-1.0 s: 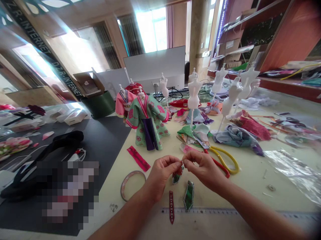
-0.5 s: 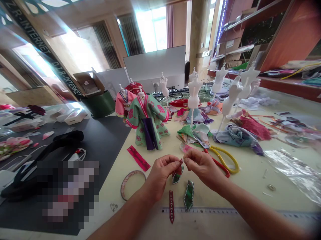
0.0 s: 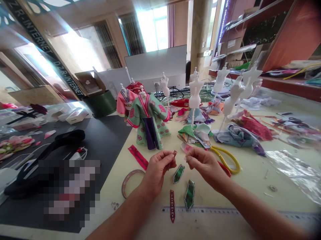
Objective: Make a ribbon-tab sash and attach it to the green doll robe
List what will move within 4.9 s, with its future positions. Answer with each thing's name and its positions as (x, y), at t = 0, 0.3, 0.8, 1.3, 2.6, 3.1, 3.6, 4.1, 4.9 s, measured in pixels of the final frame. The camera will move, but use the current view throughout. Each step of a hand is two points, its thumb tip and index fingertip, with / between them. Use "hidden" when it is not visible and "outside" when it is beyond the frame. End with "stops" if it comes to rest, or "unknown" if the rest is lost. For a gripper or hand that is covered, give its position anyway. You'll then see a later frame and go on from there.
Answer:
red ribbon tab with rhinestones: (173, 158) (172, 156) (175, 157) (178, 162) (181, 164) stops
left hand: (175, 154)/(176, 155) (173, 153)/(173, 154) (176, 154)/(176, 155) (179, 157)/(180, 160) (181, 161)/(182, 163) (181, 161)/(181, 164) (180, 161)/(182, 166) (179, 160)/(182, 165) (181, 162)/(181, 166)
right hand: (187, 159)/(189, 164) (192, 231)/outside (189, 233)/outside (183, 160)/(182, 160) (185, 162)/(185, 164) (185, 163)/(185, 166) (185, 163)/(185, 166) (184, 163)/(185, 166) (183, 166)/(183, 169)

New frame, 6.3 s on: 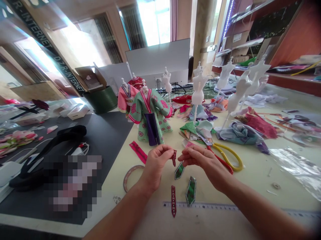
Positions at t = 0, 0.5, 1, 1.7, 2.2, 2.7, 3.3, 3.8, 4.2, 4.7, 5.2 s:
red ribbon tab with rhinestones: (174, 159) (174, 158) (182, 158) (187, 157) (194, 163) (212, 192) (210, 194) (210, 194) (210, 200) (203, 201) (198, 199)
green ribbon tab with silver trim: (191, 191) (191, 191) (191, 191) (191, 191) (191, 191) (191, 191) (191, 190) (193, 195) (188, 194) stops
left hand: (174, 150)/(174, 153) (174, 149)/(174, 152) (180, 153)/(181, 156) (174, 147)/(179, 154) (173, 147)/(177, 152) (197, 192)/(193, 189) (195, 224)/(194, 207) (198, 228)/(195, 214) (199, 228)/(197, 218) (202, 233)/(201, 218) (203, 231)/(202, 212)
right hand: (187, 148)/(182, 155) (194, 155)/(191, 161) (181, 161)/(179, 161) (184, 154)/(183, 159) (191, 159)/(199, 161) (212, 188)/(217, 192) (209, 192)/(212, 193) (208, 191)/(210, 191) (209, 195)/(211, 196) (203, 198)/(204, 197) (200, 196)/(201, 192)

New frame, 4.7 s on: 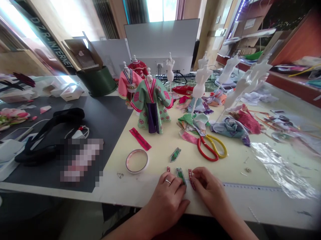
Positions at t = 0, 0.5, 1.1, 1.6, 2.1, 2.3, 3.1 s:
green ribbon tab with silver trim: (181, 175) (180, 174) (180, 174) (179, 174) (180, 176) (180, 176) (182, 182)
left hand: (188, 199)/(188, 189) (189, 197)/(189, 185) (187, 197)/(189, 187) (190, 198)/(191, 177) (191, 200)/(193, 179) (191, 200)/(193, 178) (175, 196)/(177, 178)
right hand: (192, 176)/(193, 175) (189, 175)/(190, 172) (190, 175)/(191, 171) (192, 174)/(191, 170) (191, 174)/(190, 169) (193, 174)/(191, 171) (195, 189)/(187, 174)

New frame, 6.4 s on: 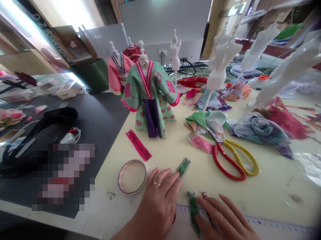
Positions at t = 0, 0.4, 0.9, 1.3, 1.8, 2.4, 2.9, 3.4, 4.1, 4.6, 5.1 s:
green ribbon tab with silver trim: (183, 167) (184, 170) (185, 169) (185, 168) (185, 169) (188, 197) (185, 205) (186, 204) stops
left hand: (174, 195)/(184, 180) (177, 194)/(184, 181) (179, 178)/(179, 178) (179, 175)/(178, 178) (179, 174)/(178, 178) (182, 207)/(183, 212) (187, 227)/(188, 234) (185, 232)/(187, 237) (187, 230)/(191, 233) (189, 233)/(192, 231) (190, 234)/(192, 230)

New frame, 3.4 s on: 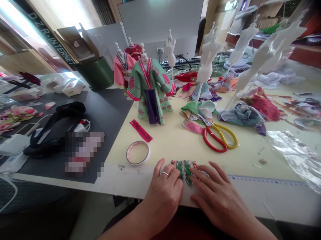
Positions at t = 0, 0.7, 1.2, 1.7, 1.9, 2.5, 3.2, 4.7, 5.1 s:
red ribbon tab with rhinestones: (195, 166) (195, 166) (195, 166) (195, 166) (195, 166) (195, 166) (196, 172) stops
red ribbon tab with rhinestones: (173, 163) (173, 163) (173, 163) (173, 163) (173, 163) (173, 163) (170, 169) stops
left hand: (178, 184)/(180, 188) (179, 183)/(183, 186) (181, 185)/(183, 185) (181, 185)/(184, 184) (181, 185)/(183, 184) (168, 187)/(172, 177) (173, 189)/(175, 168) (175, 189)/(175, 171) (174, 188)/(175, 171)
right hand: (195, 191)/(188, 179) (195, 197)/(188, 186) (195, 198)/(191, 194) (194, 200)/(193, 197) (195, 199)/(192, 196) (209, 188)/(202, 179) (202, 189)/(195, 173) stops

